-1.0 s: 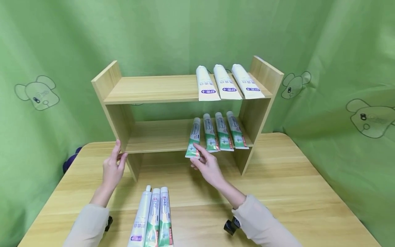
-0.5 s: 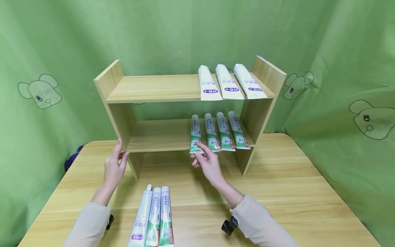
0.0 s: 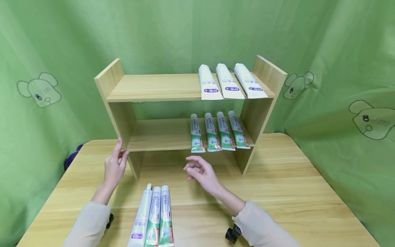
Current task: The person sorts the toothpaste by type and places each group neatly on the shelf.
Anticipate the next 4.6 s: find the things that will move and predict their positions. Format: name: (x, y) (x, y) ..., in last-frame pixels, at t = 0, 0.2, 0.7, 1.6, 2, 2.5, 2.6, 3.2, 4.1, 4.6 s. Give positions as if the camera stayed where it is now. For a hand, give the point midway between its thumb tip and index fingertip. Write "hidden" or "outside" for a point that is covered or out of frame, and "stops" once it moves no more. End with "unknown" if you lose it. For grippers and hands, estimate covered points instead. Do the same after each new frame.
green and silver toothpaste tube: (165, 215) (165, 215) (165, 215) (168, 203) (174, 193) (174, 176) (175, 175) (182, 155) (182, 145) (182, 138)
right hand: (196, 164) (187, 177) (178, 191) (176, 182) (179, 173) (184, 169) (184, 167) (191, 157) (189, 155) (190, 152)

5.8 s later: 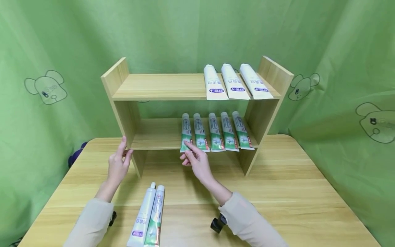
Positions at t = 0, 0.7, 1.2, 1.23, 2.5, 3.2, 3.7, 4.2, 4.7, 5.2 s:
green and silver toothpaste tube: (156, 215) (156, 215) (156, 215) (156, 215) (155, 213) (164, 197) (168, 194) (170, 186) (172, 165) (172, 158)
right hand: (194, 145) (184, 164) (174, 180) (174, 181) (168, 191) (171, 174) (174, 176) (177, 176) (182, 161) (182, 158)

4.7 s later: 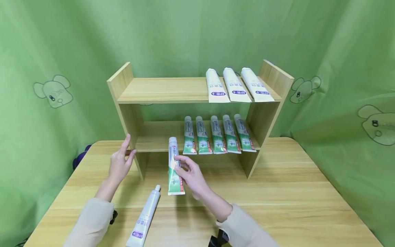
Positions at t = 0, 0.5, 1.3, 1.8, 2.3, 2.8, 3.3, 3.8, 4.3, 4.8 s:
green and silver toothpaste tube: (175, 167) (174, 160) (175, 148) (176, 139) (176, 136) stops
right hand: (185, 162) (184, 159) (183, 156) (182, 152) (182, 149) (182, 154) (173, 172) (168, 183) (165, 190) (163, 195)

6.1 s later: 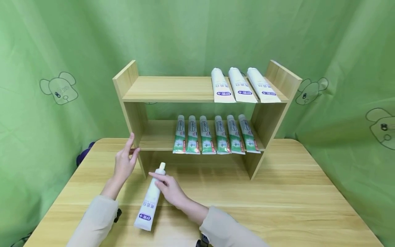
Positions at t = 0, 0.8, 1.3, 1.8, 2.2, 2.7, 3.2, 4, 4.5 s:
white toothpaste tube with purple logo: (152, 197) (158, 183) (175, 161) (184, 147) (188, 118) (190, 107) (193, 96) (193, 88) (194, 86)
right hand: (163, 176) (170, 169) (186, 148) (192, 141) (203, 112) (203, 107) (205, 100) (202, 98) (205, 95)

